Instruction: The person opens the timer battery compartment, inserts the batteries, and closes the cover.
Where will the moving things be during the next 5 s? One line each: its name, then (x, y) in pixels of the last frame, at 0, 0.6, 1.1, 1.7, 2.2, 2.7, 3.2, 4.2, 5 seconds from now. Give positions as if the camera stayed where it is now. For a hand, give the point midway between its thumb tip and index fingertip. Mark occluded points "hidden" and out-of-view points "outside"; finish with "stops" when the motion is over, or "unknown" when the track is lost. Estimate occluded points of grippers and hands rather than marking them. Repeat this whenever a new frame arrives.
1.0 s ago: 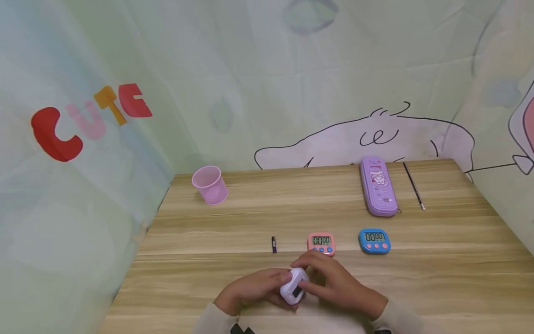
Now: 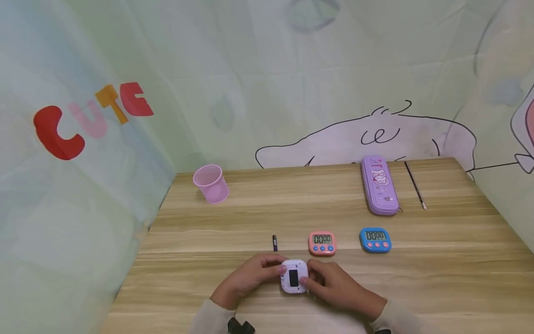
white digital timer: (294, 276) (298, 274) (298, 276) (297, 276) (297, 276) (296, 273) (296, 274) (292, 268) (264, 243)
white battery cover: hidden hidden hidden hidden hidden (305, 273) (310, 274) (313, 287) (313, 289)
left hand: (279, 264) (283, 268) (283, 267) (283, 267) (283, 267) (282, 265) (281, 267) (279, 260) (250, 238)
right hand: (293, 277) (293, 272) (291, 269) (290, 269) (290, 269) (290, 266) (300, 267) (300, 277) (298, 281)

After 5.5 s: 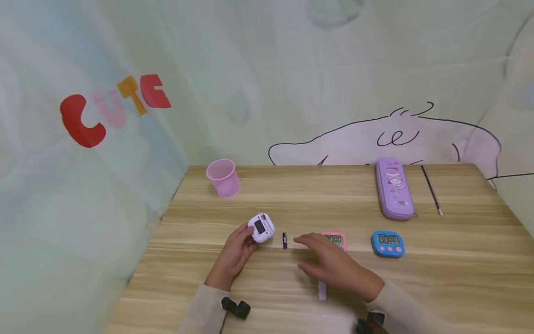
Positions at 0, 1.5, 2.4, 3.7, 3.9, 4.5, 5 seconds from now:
white digital timer: (261, 227) (269, 233) (292, 258) (294, 262) stops
black battery: (285, 240) (294, 253) (300, 259) stops
left hand: (246, 223) (254, 228) (279, 249) stops

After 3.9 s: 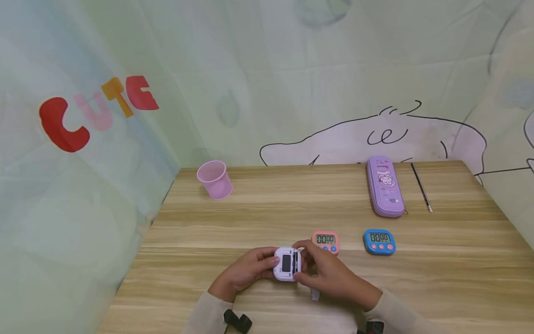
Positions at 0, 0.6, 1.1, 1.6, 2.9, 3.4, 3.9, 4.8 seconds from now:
white battery cover: (315, 293) (315, 293) (315, 293) (315, 293) (315, 293) (315, 287) (316, 286) (314, 271)
right hand: (282, 260) (282, 258) (282, 259) (283, 259) (294, 267) (301, 284) (304, 284) (299, 263)

